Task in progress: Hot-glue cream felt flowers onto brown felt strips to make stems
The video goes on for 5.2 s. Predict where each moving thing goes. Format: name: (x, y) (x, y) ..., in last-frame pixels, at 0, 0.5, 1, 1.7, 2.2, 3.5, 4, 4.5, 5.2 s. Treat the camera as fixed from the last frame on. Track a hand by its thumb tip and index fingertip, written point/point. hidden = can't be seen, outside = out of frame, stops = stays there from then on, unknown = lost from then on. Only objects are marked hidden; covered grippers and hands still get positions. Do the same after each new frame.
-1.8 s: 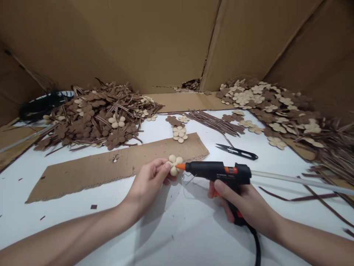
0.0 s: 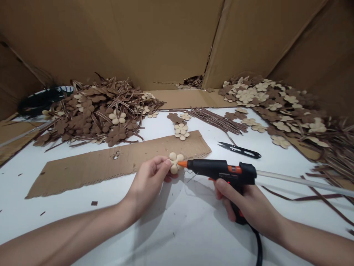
black and orange hot glue gun: (227, 174) (226, 176) (245, 160) (240, 146) (254, 140) (265, 134) (265, 134) (266, 136) (262, 143)
cream felt flower: (175, 163) (176, 163) (177, 161) (196, 169) (221, 161) (229, 150) (229, 151) (230, 153) (227, 160)
thin brown felt strip: hidden hidden hidden hidden hidden (201, 96) (199, 82) (191, 91) (181, 186)
left hand: (173, 160)/(178, 169) (173, 161)/(176, 176) (173, 160)/(175, 171) (194, 166)/(188, 164) (204, 138)/(198, 145) (203, 91)/(199, 90) (189, 69)/(190, 66) (186, 86)/(178, 91) (165, 177)/(170, 176)
right hand: (211, 178)/(217, 194) (208, 179)/(212, 194) (238, 159)/(216, 164) (225, 162)/(218, 171) (233, 153)/(233, 163) (242, 142)/(241, 151) (242, 144)/(241, 152) (243, 145)/(242, 156) (236, 154)/(239, 162)

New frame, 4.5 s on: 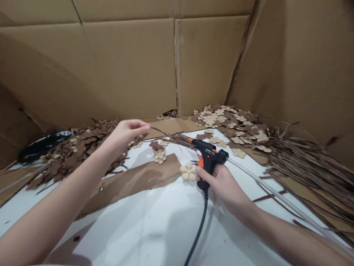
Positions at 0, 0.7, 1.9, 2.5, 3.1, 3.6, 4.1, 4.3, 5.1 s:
black and orange hot glue gun: (209, 155) (205, 161) (177, 154) stops
cream felt flower: (189, 171) (187, 177) (160, 174) stops
thin brown felt strip: (157, 130) (158, 208) (139, 173) (135, 172) (135, 174) (134, 177) (133, 180) (132, 181) (138, 207)
left hand: (151, 129)/(150, 130) (143, 201)/(150, 200) (135, 167)/(134, 170) (132, 164)/(126, 164) (133, 166)/(129, 170) (131, 169)/(127, 173) (131, 170)/(126, 175) (130, 170)/(125, 174) (135, 188)/(130, 193)
right hand: (194, 164)/(199, 172) (191, 171)/(197, 177) (166, 167)/(170, 172) (167, 168)/(172, 175) (167, 168)/(171, 174) (166, 168)/(172, 174) (165, 169)/(171, 173) stops

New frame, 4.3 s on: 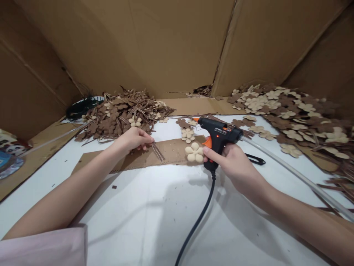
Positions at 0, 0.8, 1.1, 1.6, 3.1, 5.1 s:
black and orange hot glue gun: (218, 133) (218, 132) (215, 136) (213, 140) (206, 146) (206, 146)
cream felt flower: (195, 152) (195, 152) (191, 157) (191, 162) (186, 169) (186, 170)
thin brown felt strip: (157, 151) (170, 175) (189, 183) (188, 180) (191, 186) (190, 185)
left hand: (157, 140)/(151, 143) (169, 158)/(162, 162) (187, 173)/(184, 175) (187, 169)/(186, 170) (193, 171)/(180, 160) unknown
right hand: (200, 146)/(204, 152) (201, 146)/(203, 151) (200, 150)/(202, 153) (197, 155)/(197, 156) (194, 163)/(196, 164) (193, 160)/(191, 161)

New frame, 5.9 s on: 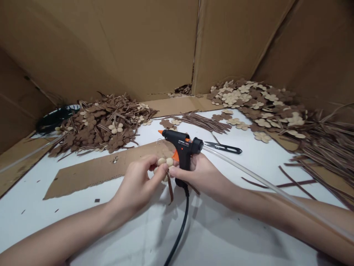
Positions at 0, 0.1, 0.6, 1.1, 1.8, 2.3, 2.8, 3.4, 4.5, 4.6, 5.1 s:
black and orange hot glue gun: (183, 146) (184, 144) (184, 145) (186, 144) (190, 144) (189, 144) (185, 146) (177, 149) (190, 142) (192, 138) (198, 131)
cream felt flower: (166, 167) (168, 166) (167, 168) (149, 154) (138, 152) (136, 152) (128, 142) (115, 137) (83, 149) (80, 151) (80, 151)
thin brown felt strip: (170, 188) (172, 181) (173, 181) (155, 167) (145, 161) (144, 160) (135, 153) (129, 143) (96, 153) (92, 154) (92, 154)
left hand: (168, 164)/(164, 176) (169, 161)/(166, 176) (160, 151)/(158, 161) (151, 151)/(147, 158) (142, 152)/(134, 160) (140, 150)/(133, 157) (134, 139)/(126, 150) (125, 140)/(120, 143) (70, 91)/(72, 80) (66, 75)/(70, 76) (169, 131)/(164, 136)
right hand: (170, 168)/(172, 168) (170, 167)/(173, 165) (169, 167)/(170, 163) (173, 167)/(175, 166) (174, 160)/(180, 162) (173, 160)/(179, 163) (174, 156)/(176, 165) (171, 155)/(172, 172) (181, 144)/(179, 157) (183, 140)/(181, 151) (190, 132)/(187, 142)

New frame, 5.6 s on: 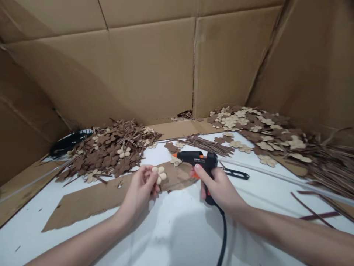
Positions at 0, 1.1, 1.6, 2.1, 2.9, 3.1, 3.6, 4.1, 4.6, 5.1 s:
black and orange hot glue gun: (201, 163) (197, 186) (198, 184) (198, 184) (199, 184) (198, 184) (199, 185) (198, 186) (202, 177) (196, 164)
left hand: (161, 168)/(158, 172) (164, 184)/(165, 188) (165, 183)/(166, 187) (164, 183)/(167, 186) (163, 183)/(166, 188) (162, 183)/(166, 188) (162, 183)/(165, 188) (163, 183)/(165, 186) (161, 182)/(163, 187) (165, 187)/(166, 192)
right hand: (194, 165)/(193, 180) (186, 191)/(191, 211) (188, 189)/(190, 205) (189, 189)/(193, 207) (190, 189)/(196, 209) (190, 188)/(196, 209) (189, 189)/(196, 210) (189, 191)/(192, 207) (190, 182)/(198, 204) (187, 171)/(191, 184)

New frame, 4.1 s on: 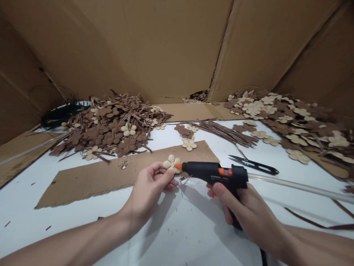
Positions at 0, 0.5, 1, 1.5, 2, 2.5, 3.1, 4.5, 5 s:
black and orange hot glue gun: (222, 176) (230, 166) (224, 150) (214, 152) (237, 140) (242, 134) (245, 133) (237, 146) (234, 146)
cream felt flower: (171, 164) (172, 163) (177, 165) (193, 176) (213, 158) (218, 149) (218, 149) (212, 167) (211, 167)
thin brown felt strip: hidden hidden hidden hidden hidden (186, 120) (184, 111) (174, 179) (168, 170)
left hand: (176, 168)/(177, 171) (175, 167)/(175, 173) (181, 173)/(180, 178) (200, 188)/(198, 190) (180, 157)/(172, 180) (180, 121)/(179, 117) (179, 112)/(176, 108) (176, 166)/(168, 165) (170, 157)/(163, 158)
right hand: (212, 181)/(209, 197) (216, 171)/(219, 196) (212, 157)/(213, 173) (206, 167)/(201, 162) (222, 154)/(216, 150) (225, 145)/(227, 149) (227, 145)/(227, 147) (220, 160)/(226, 168) (218, 160)/(221, 163)

